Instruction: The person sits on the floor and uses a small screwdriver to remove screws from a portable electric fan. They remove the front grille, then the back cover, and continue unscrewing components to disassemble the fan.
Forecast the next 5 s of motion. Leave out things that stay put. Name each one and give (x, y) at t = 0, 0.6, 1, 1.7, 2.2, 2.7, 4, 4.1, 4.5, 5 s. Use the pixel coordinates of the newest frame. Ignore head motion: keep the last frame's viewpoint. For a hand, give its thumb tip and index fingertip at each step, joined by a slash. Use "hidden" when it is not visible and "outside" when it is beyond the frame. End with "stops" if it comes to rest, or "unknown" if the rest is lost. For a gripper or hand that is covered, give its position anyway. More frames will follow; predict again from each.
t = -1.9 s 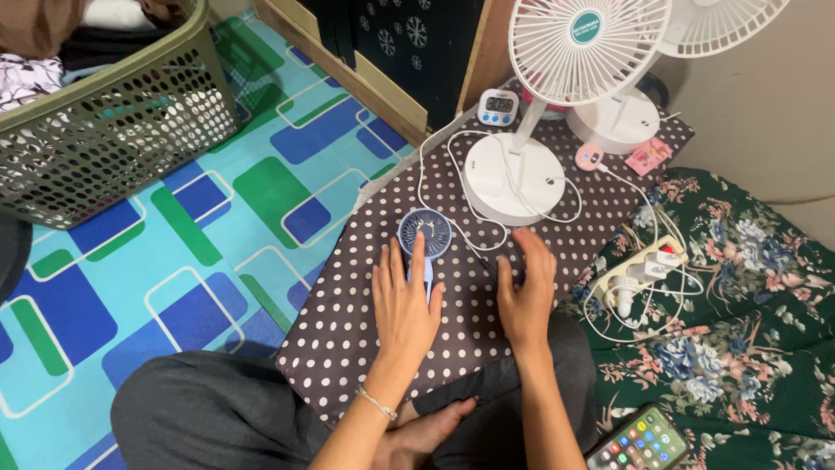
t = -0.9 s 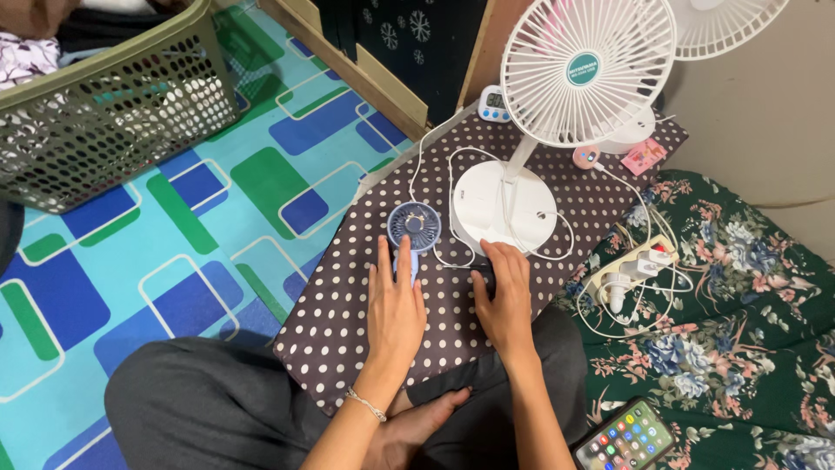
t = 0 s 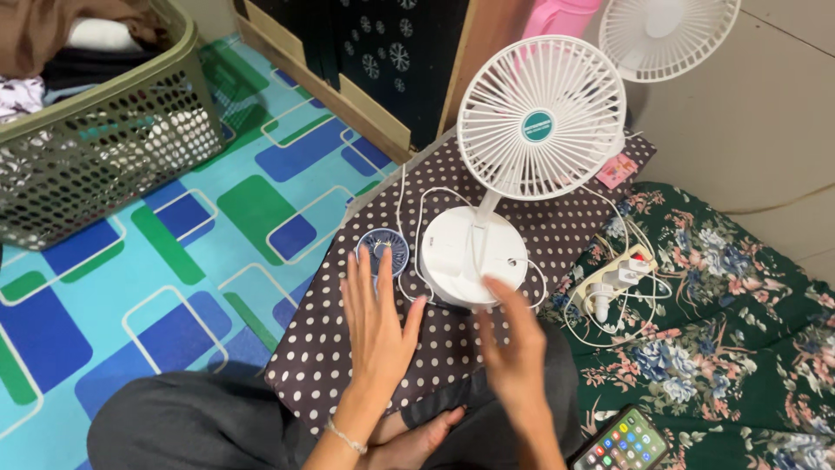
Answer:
white folding desk fan with teal logo: (518, 167) (518, 167) (545, 185) (519, 226) (500, 242) (494, 244) (495, 237) (495, 237) (494, 233) (494, 229)
left hand: (424, 295)/(381, 247) (496, 110)/(469, 68) (495, 119)/(501, 83) (462, 179)/(465, 166) (450, 208)/(450, 198) (448, 211)/(445, 207) (456, 234)/(424, 216) (463, 239)/(427, 219) (464, 252)/(427, 211) (473, 290)/(417, 227)
right hand: (481, 313)/(490, 280) (623, 161)/(658, 130) (620, 169)/(647, 139) (576, 222)/(582, 209) (552, 244)/(554, 233) (539, 245)/(544, 238) (567, 251)/(556, 231) (562, 249)/(548, 229) (534, 251)/(542, 218) (539, 238)/(545, 208)

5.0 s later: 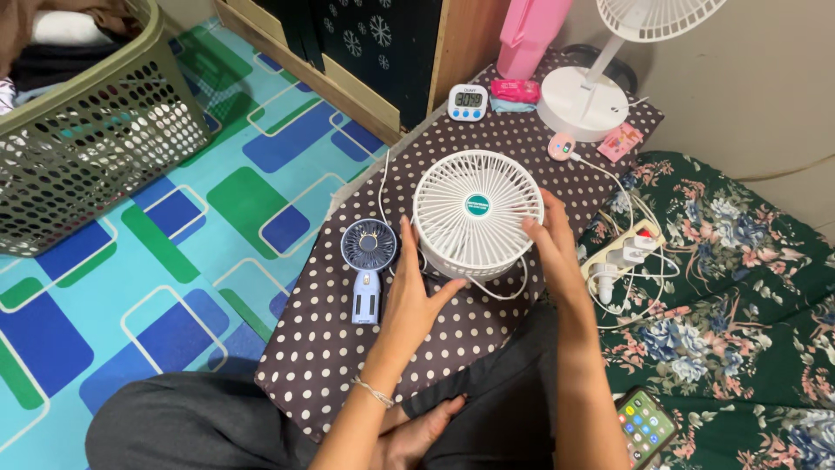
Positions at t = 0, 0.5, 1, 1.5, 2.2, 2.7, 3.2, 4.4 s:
white folding desk fan with teal logo: (476, 217) (477, 216) (474, 219) (519, 168) (513, 137) (507, 136) (515, 137) (517, 148)
left hand: (461, 281)/(398, 219) (454, 302)/(451, 264) (449, 312)/(460, 274) (458, 310)/(470, 273) (454, 304)/(467, 267) (453, 303)/(466, 262) (455, 307)/(472, 263) (550, 107)/(543, 0)
right hand: (527, 222)/(532, 189) (540, 207)/(539, 186) (508, 197)/(524, 170) (589, 107)/(608, 68) (579, 90)/(648, 10) (560, 129)/(581, 103) (581, 118)/(583, 91) (556, 204)/(525, 174)

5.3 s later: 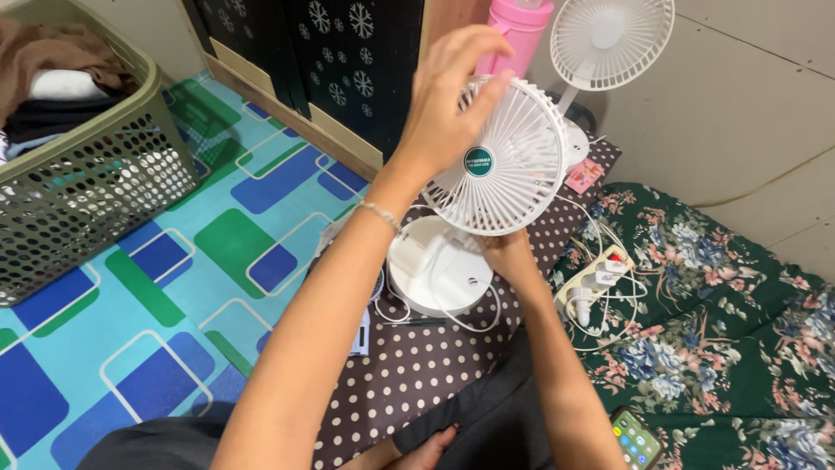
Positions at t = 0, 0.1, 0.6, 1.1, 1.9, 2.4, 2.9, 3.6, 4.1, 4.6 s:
white folding desk fan with teal logo: (480, 196) (477, 194) (479, 186) (476, 191) (475, 204) (488, 208) (493, 208) (465, 206) (477, 227) (472, 234)
small blue handheld fan: (364, 320) (364, 320) (348, 287) (347, 263) (352, 254) (361, 252) (355, 281) (340, 290) stops
left hand: (506, 79)/(503, 55) (463, 75)/(460, 43) (368, 315)/(330, 307) (329, 289)/(374, 289) (390, 281)/(367, 258) (386, 281)/(384, 269) (372, 310)/(353, 297) (463, 286)/(433, 249) (480, 293)/(464, 271) (473, 297)/(446, 262)
right hand: (475, 231)/(481, 210) (474, 229)/(479, 211) (472, 225)/(484, 209) (466, 232)/(478, 226) (460, 247)/(475, 238) (460, 260)/(482, 260) (573, 214)/(633, 163) (527, 125)/(520, 122) (523, 148)/(522, 156) (509, 177)/(522, 161)

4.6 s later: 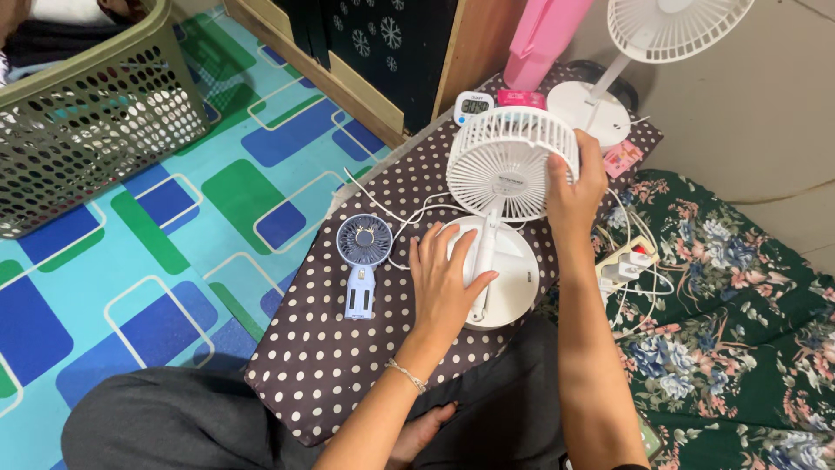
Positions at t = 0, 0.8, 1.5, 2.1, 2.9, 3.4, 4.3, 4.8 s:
white folding desk fan with teal logo: (502, 209) (484, 256) (449, 210) stops
small blue handheld fan: (363, 258) (363, 258) (348, 260) (360, 256) (344, 283) (382, 297) (375, 304) (342, 284)
small black-handled screwdriver: (414, 280) (414, 280) (414, 280) (414, 280) (413, 294) (452, 280) (434, 320) (417, 304)
left hand: (496, 276)/(471, 236) (428, 283)/(410, 247) (373, 297)/(324, 262) (360, 298)/(319, 253) (368, 309)/(341, 279) (387, 332)/(390, 322) (350, 316)/(395, 340) (367, 325)/(358, 350)
right hand: (552, 150)/(567, 134) (496, 309)/(539, 271) (447, 357)/(463, 336) (472, 279)/(495, 246) (424, 293)/(429, 283) (467, 282)/(467, 270) (463, 318)/(471, 303) (430, 302)/(436, 277)

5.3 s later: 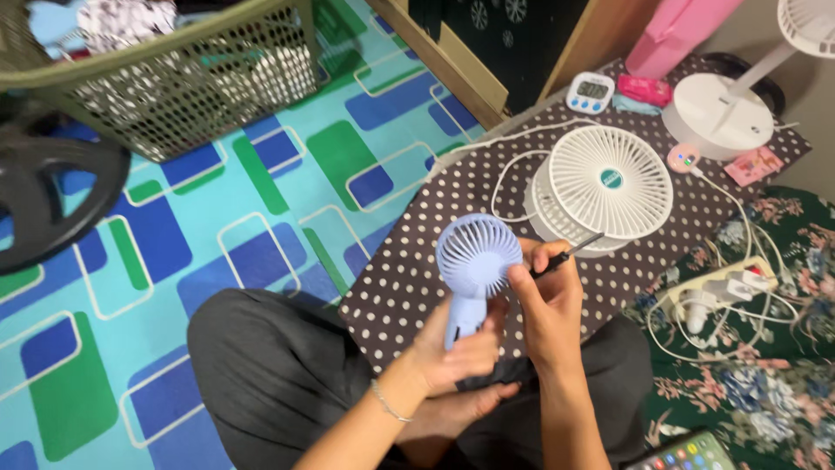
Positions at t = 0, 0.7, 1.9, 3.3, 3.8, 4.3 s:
small blue handheld fan: (475, 272) (456, 247) (460, 276) stops
small black-handled screwdriver: (562, 257) (540, 261) (528, 262) (504, 271) stops
left hand: (475, 283)/(486, 323) (466, 286)/(429, 250) (451, 284)/(438, 280) (451, 299)/(434, 248) stops
right hand: (511, 265)/(534, 263) (473, 260)/(518, 257) (523, 267)/(531, 257) (504, 275)/(509, 264) stops

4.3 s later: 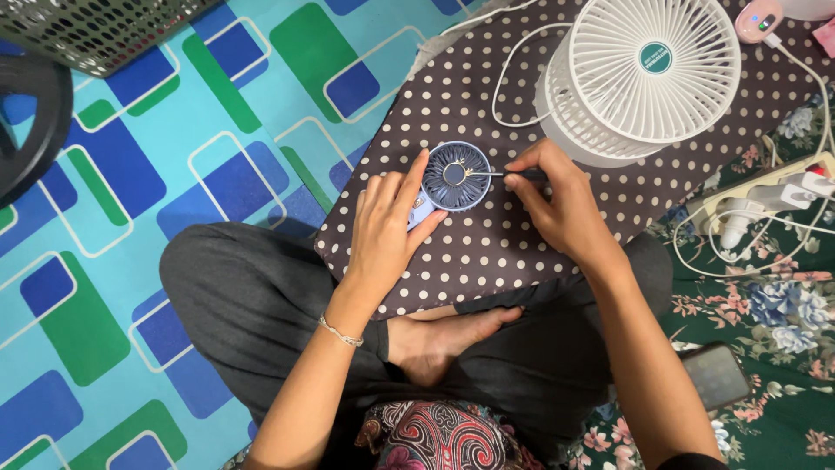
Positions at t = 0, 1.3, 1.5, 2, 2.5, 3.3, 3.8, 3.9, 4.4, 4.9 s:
small black-handled screwdriver: (514, 174) (504, 174) (507, 170) (512, 181) (507, 185) (504, 203) (492, 209) (495, 209) (492, 208) (506, 211)
left hand: (444, 216)/(424, 153) (444, 212)/(415, 151) (445, 216)/(418, 155) (428, 231)/(435, 161) (433, 233)/(437, 161) (455, 219)/(418, 165) (452, 219)/(414, 166) (454, 216)/(414, 166) (455, 212)/(412, 166) (446, 211)/(420, 151)
right hand: (512, 181)/(522, 169) (502, 181)/(508, 169) (505, 176)/(513, 162) (517, 189)/(514, 173) (504, 191)/(505, 184) (508, 211)/(513, 199) (493, 208)/(499, 207) (498, 211)/(502, 214) (490, 211)/(492, 214) (509, 216)/(514, 209)

